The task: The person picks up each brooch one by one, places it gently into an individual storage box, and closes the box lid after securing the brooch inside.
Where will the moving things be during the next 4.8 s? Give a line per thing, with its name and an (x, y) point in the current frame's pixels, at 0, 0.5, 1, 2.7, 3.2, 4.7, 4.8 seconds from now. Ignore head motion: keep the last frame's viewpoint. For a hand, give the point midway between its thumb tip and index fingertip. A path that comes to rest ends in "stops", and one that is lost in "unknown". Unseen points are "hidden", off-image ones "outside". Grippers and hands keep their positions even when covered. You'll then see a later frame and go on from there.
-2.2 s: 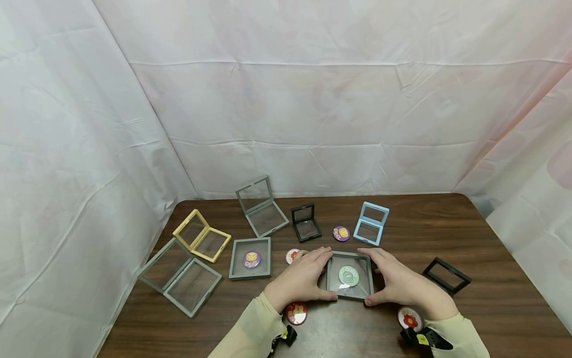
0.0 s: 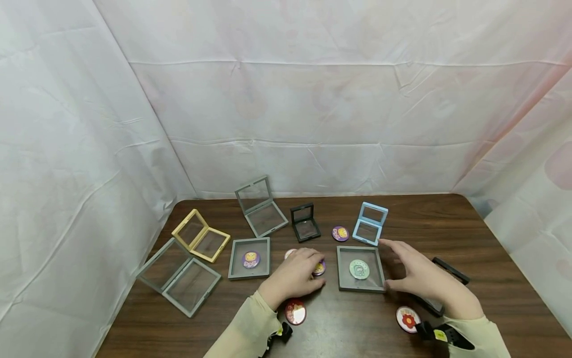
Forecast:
larger black display box: (441, 286) (441, 286) (441, 286) (430, 286) (421, 282) (322, 292) (321, 292)
purple and yellow brooch: (318, 267) (319, 268) (319, 267) (319, 269) (319, 270) (305, 264) (305, 264)
left hand: (324, 270) (322, 270) (322, 270) (319, 271) (320, 271) (307, 265) (306, 265)
right hand: (382, 263) (413, 261) (439, 269) (448, 276) (440, 272) (336, 276) (334, 275)

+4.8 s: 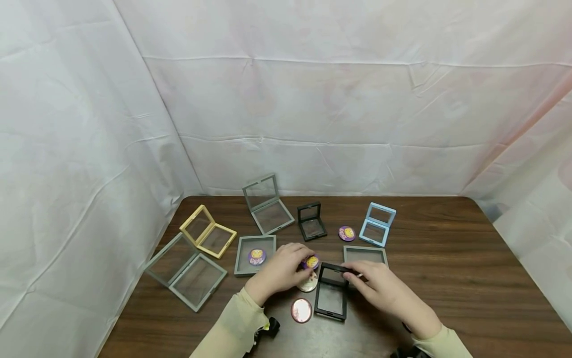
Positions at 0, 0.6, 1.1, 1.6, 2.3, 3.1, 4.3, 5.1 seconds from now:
gray display box with green brooch: (366, 260) (369, 259) (376, 268) (391, 266) stops
larger black display box: (333, 291) (340, 285) (343, 270) (340, 264) stops
purple and yellow brooch: (311, 263) (310, 263) (311, 263) (321, 268) (337, 270) stops
left hand: (313, 263) (311, 263) (313, 265) (321, 272) (336, 276) (337, 282) (333, 272) (325, 251)
right hand: (341, 275) (346, 267) (351, 255) (348, 248) stops

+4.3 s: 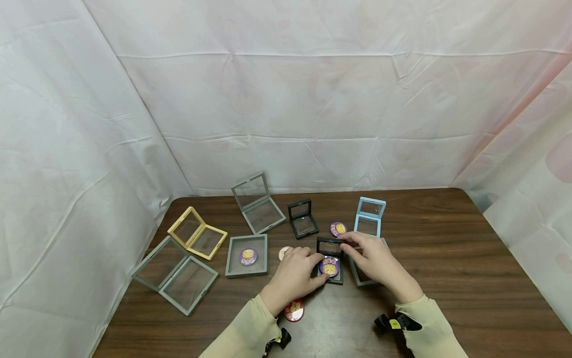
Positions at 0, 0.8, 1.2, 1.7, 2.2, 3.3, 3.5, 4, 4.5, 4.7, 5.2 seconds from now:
left hand: (325, 269) (316, 249) (318, 248) (317, 260) (318, 272) stops
right hand: (339, 245) (342, 244) (342, 249) (342, 261) (337, 267) (332, 271) stops

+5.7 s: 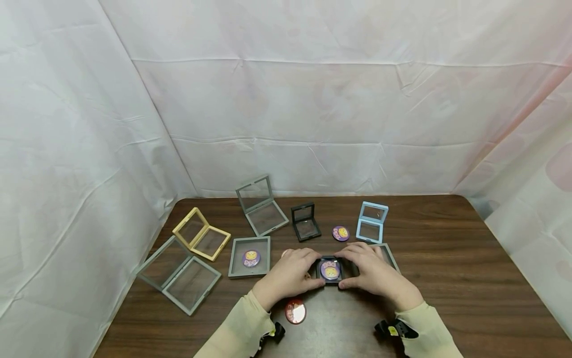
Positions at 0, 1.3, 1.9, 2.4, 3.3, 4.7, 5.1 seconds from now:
gray display box with green brooch: (384, 257) (391, 267) stops
larger black display box: (331, 271) (350, 263) (344, 259) (333, 249) stops
purple and yellow brooch: (331, 271) (354, 264) (353, 264) (349, 264) (349, 264) (349, 264) hidden
small black display box: (306, 223) (306, 223) (306, 223) (306, 223) (305, 222) (302, 236) (302, 243)
left hand: (323, 271) (293, 259) (287, 260) (286, 264) (288, 253) (292, 247) (295, 252)
right hand: (336, 272) (359, 265) (358, 267) (342, 254) (316, 216) (311, 225) (312, 233)

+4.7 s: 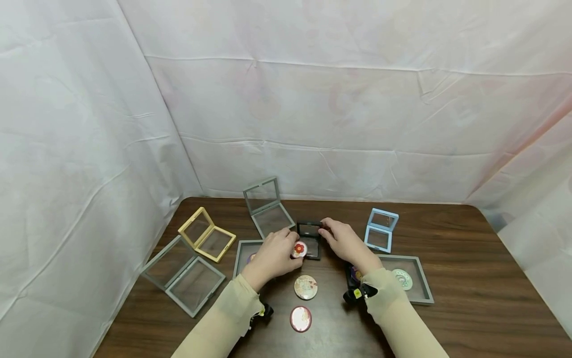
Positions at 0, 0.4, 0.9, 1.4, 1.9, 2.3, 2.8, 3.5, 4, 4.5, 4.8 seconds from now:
small black display box: (309, 241) (309, 248) (311, 258) stops
small white brooch with red flower: (299, 250) (302, 254) (307, 262) stops
left hand: (298, 251) (301, 257) (307, 264) (308, 268) (309, 268) (310, 269) (306, 268) stops
right hand: (318, 230) (319, 238) (320, 248) stops

